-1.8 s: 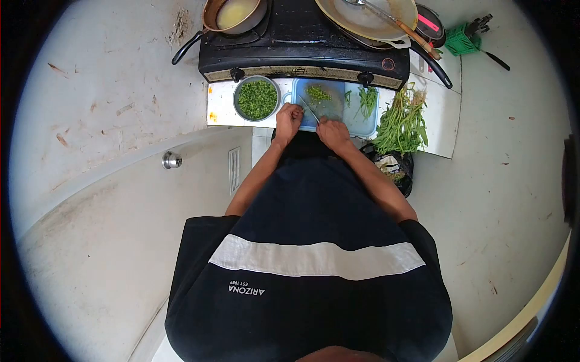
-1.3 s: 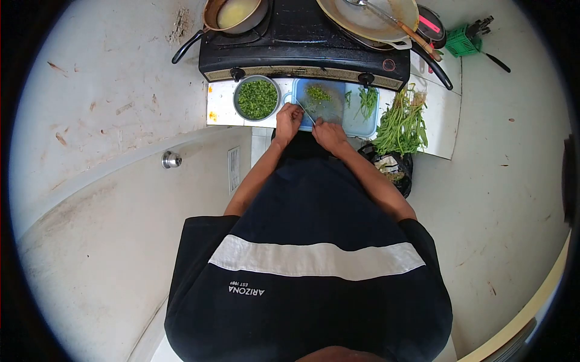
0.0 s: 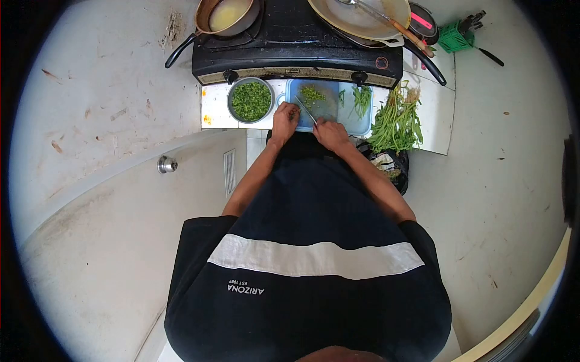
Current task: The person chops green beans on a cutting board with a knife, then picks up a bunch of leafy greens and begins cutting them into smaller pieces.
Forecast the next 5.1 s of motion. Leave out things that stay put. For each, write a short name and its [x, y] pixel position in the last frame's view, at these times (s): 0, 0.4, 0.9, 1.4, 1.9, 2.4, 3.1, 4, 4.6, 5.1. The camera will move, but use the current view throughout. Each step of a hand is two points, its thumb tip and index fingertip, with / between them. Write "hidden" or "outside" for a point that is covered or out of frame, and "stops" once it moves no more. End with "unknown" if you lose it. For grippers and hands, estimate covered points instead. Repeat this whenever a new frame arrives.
right hand: [315, 123]/[323, 123] [312, 127]/[320, 127] [308, 120]/[314, 120] [313, 122]/[321, 123] [310, 125]/[318, 125] [305, 119]/[312, 119] [311, 126]/[319, 126] [311, 126]/[319, 125] [311, 128]/[320, 127] [304, 118]/[311, 118]

